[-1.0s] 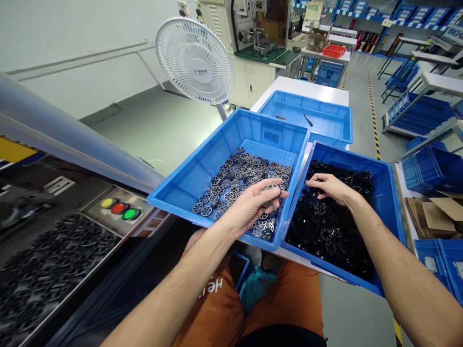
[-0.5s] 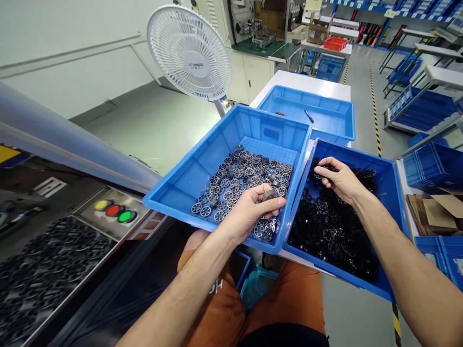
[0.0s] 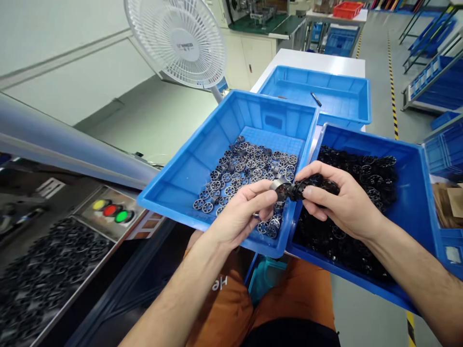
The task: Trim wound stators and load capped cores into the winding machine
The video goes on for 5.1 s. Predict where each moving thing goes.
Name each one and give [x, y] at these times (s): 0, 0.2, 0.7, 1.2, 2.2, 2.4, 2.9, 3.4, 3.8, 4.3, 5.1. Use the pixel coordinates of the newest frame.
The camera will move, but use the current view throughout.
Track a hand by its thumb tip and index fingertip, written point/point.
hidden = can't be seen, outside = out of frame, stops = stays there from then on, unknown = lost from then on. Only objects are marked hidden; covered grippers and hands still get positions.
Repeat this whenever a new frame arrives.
silver metal stator core: [278, 189] [282, 191] [280, 192] [276, 201] [275, 185] [281, 189] [281, 187] [280, 188] [282, 189] [285, 196] [277, 212]
silver metal stator core: hidden hidden hidden hidden hidden hidden hidden hidden hidden [253, 211] [242, 216]
black plastic end cap: [292, 192] [292, 194] [289, 194] [284, 205] [270, 182] [276, 186] [274, 187] [273, 188] hidden hidden hidden
black plastic end cap: hidden hidden hidden hidden [300, 187] [292, 191] [289, 188] [288, 190] [290, 191] [285, 204] [280, 203]
handful of black plastic end caps: [324, 187] [322, 187] [318, 190] [315, 198] [325, 192] [322, 195] [325, 198] [328, 196] [329, 199] [327, 199] [320, 209]
left hand: [281, 190]/[281, 197] [286, 195]/[281, 206] [282, 191]/[287, 185] [279, 183]/[275, 202] [281, 184]/[266, 193] [286, 191]/[274, 197] [283, 197]/[276, 193] [282, 201]/[275, 196] [286, 202]/[277, 191] [287, 211]/[288, 186] [291, 222]/[282, 204]
right hand: [295, 188]/[297, 182] [294, 189]/[294, 186] [290, 193]/[291, 189] [285, 203]/[286, 200] [281, 204]/[306, 199] [278, 208]/[296, 199] [283, 204]/[289, 195] [285, 203]/[292, 187] [288, 202]/[292, 189] [284, 207]/[290, 190] [279, 224]/[282, 202]

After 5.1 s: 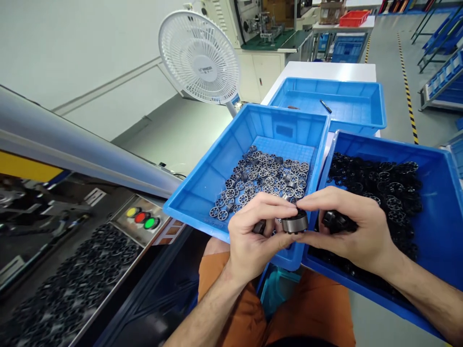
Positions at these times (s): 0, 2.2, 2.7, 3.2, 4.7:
silver metal stator core: [294, 224] [170, 295] outside hidden hidden
silver metal stator core: [259, 227] hidden hidden outside [298, 209]
handful of black plastic end caps: [339, 222] hidden hidden [302, 207] [344, 203]
left hand: [309, 234]/[298, 215] [165, 312]/[167, 285] outside outside [302, 211]/[306, 199]

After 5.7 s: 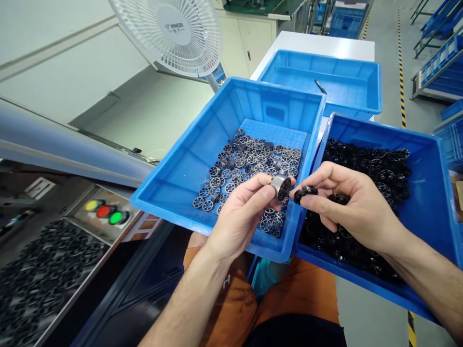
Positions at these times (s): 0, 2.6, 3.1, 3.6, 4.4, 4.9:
silver metal stator core: [279, 187] outside outside hidden hidden hidden
black plastic end cap: hidden hidden hidden hidden [330, 160] [308, 195]
left hand: [280, 184]/[282, 191] outside outside unknown

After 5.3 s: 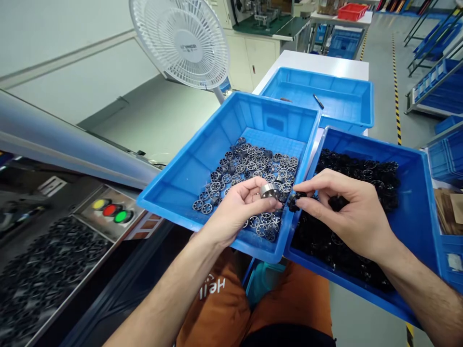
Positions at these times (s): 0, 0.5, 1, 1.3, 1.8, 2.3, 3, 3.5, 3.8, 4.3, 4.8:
silver metal stator core: [268, 192] [277, 197] [283, 206] [282, 209] [266, 206] [275, 200] [279, 201] [281, 200] [280, 201] [282, 205] [281, 206]
black plastic end cap: [293, 201] [290, 203] [290, 208] [288, 211] [268, 212] [278, 206] [276, 201] [275, 198] [275, 199] hidden hidden
black plastic end cap: [337, 202] [334, 204] [329, 202] [326, 201] [321, 199] [310, 200] [289, 202] [290, 203] [288, 204] [289, 206] [281, 212]
left hand: [286, 205]/[270, 198] [279, 197]/[278, 203] [282, 218]/[285, 192] [280, 222]/[285, 196] [291, 227]/[270, 211] [278, 197]/[275, 202] [282, 208]/[280, 204] [284, 212]/[280, 201] [284, 214]/[281, 203] [291, 228]/[277, 213] [282, 218]/[279, 197]
right hand: [296, 200]/[291, 193] [294, 199]/[293, 195] [290, 205]/[287, 203] [289, 206]/[287, 206] [314, 196]/[296, 179] [295, 201]/[301, 192] [290, 202]/[292, 195] [282, 207]/[291, 195] [283, 207]/[290, 197] [285, 205]/[286, 198] [272, 223]/[286, 202]

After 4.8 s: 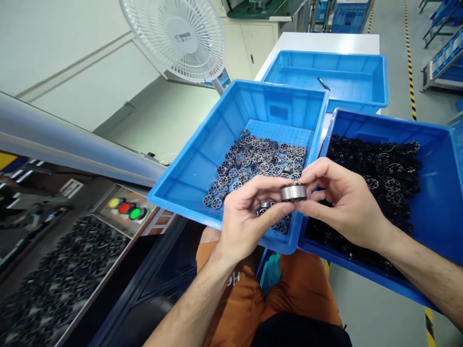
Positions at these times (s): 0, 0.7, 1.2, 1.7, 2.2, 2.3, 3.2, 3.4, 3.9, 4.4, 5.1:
silver metal stator core: [293, 193] [288, 278] outside outside outside outside outside outside outside hidden hidden
left hand: [295, 206]/[290, 184] [297, 292]/[278, 266] [325, 321]/[286, 235] outside outside outside [162, 338]/[172, 335] outside outside outside outside
right hand: [284, 212]/[298, 189] [296, 293]/[286, 270] outside outside outside outside outside outside outside outside outside/[4, 221]

